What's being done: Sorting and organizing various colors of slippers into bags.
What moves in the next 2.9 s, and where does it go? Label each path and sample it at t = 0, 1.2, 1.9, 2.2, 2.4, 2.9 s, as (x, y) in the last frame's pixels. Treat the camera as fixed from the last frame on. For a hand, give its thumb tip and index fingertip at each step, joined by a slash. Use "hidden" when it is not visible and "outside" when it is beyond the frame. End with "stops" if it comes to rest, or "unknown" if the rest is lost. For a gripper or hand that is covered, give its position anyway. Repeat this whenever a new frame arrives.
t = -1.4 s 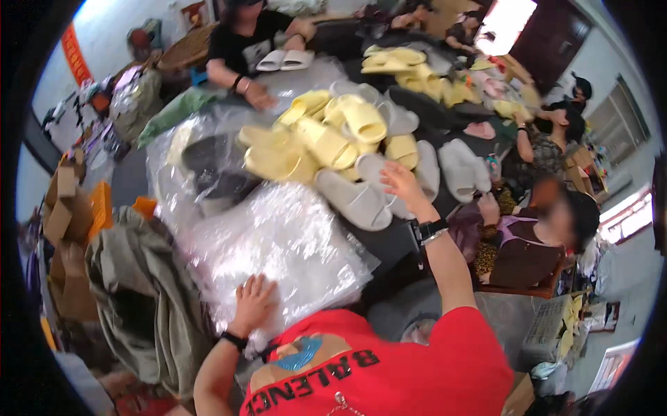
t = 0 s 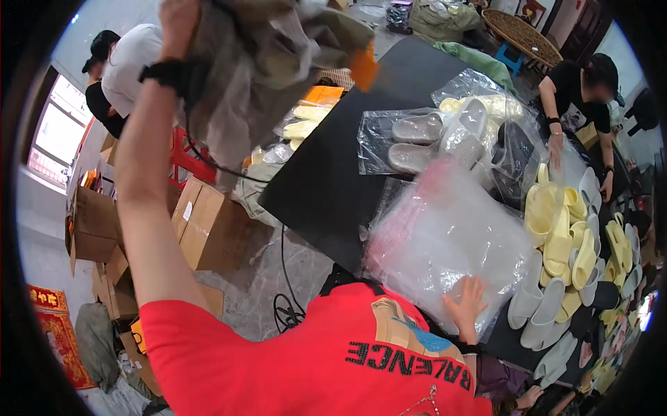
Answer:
large gray-green woven sack: (261, 62) (328, 155) (326, 165) (301, 189) (301, 196) (195, 189)
left hand: (179, 7)/outside (348, 203)/(345, 170) (317, 164)/(317, 136) (329, 217)/(316, 191) (301, 221)/(299, 210) (174, 211)/(168, 204)
right hand: (444, 298)/(469, 274) (448, 302)/(472, 280) (366, 238)/(389, 211) (332, 246)/(330, 225) (304, 264)/(300, 238) (304, 277)/(307, 260)

